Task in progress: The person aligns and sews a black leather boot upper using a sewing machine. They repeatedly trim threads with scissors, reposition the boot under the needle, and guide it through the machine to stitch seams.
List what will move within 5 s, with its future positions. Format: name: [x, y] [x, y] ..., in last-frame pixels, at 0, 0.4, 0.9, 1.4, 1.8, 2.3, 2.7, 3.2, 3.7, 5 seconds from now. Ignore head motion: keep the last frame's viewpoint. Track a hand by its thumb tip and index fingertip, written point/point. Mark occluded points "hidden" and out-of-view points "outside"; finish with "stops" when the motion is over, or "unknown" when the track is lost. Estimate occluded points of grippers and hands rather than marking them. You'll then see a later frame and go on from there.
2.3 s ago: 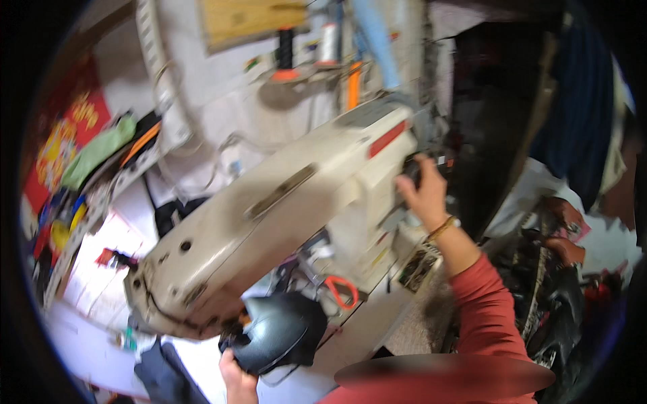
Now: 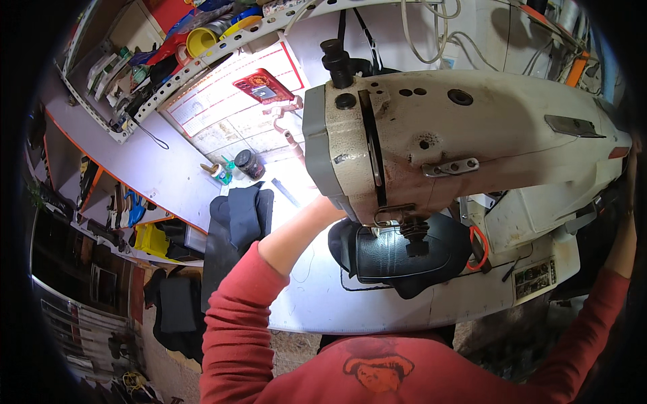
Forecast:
left hand: [377, 190]/[385, 181] [327, 205]/[325, 200] [364, 234]/[376, 230] [367, 235]/[376, 229] [370, 233]/[380, 226] [373, 233]/[382, 226] [374, 235]/[384, 226] [367, 231]/[380, 230] stops

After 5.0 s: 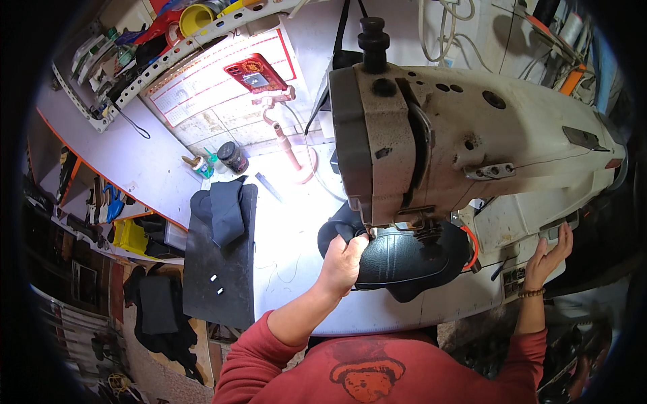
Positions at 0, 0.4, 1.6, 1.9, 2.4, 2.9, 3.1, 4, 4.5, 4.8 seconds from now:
black leather boot upper: [396, 259] [397, 259] [364, 264] [364, 263] [360, 263] [360, 261] [359, 262] [357, 257] [366, 260] [355, 247]
left hand: [364, 233]/[377, 230] [367, 234]/[379, 228] [356, 211]/[369, 202] [358, 208]/[373, 203] [359, 204]/[376, 198] [359, 204]/[372, 197] [360, 205]/[370, 197] [362, 198]/[372, 188] [356, 229]/[349, 220] [387, 281]/[395, 259]
right hand: [548, 236]/[566, 223] [623, 124]/[618, 121] [617, 188]/[614, 181] [470, 260]/[484, 238] [399, 254]/[388, 247] [401, 251]/[387, 245] [401, 252]/[388, 244] [398, 251]/[385, 243] [419, 258]/[406, 247] unknown

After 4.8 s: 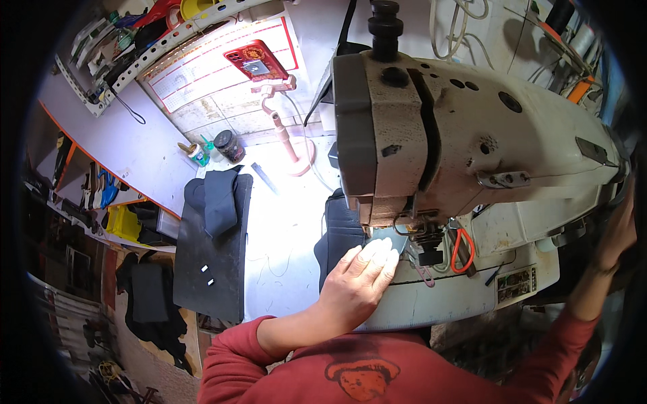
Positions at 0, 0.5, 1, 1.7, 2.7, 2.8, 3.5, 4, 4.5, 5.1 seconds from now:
black leather boot upper: [350, 244] [350, 239] [349, 239] [350, 235] [344, 232] [343, 232] [344, 230] [347, 222] stops
left hand: [381, 281]/[391, 259] [377, 272]/[386, 247] [375, 271]/[386, 249] [369, 271]/[382, 249] [355, 241]/[361, 240] [354, 241]/[361, 239] [354, 240]/[358, 234] [348, 231]/[354, 228] [349, 231]/[353, 225] [360, 237]/[363, 233]

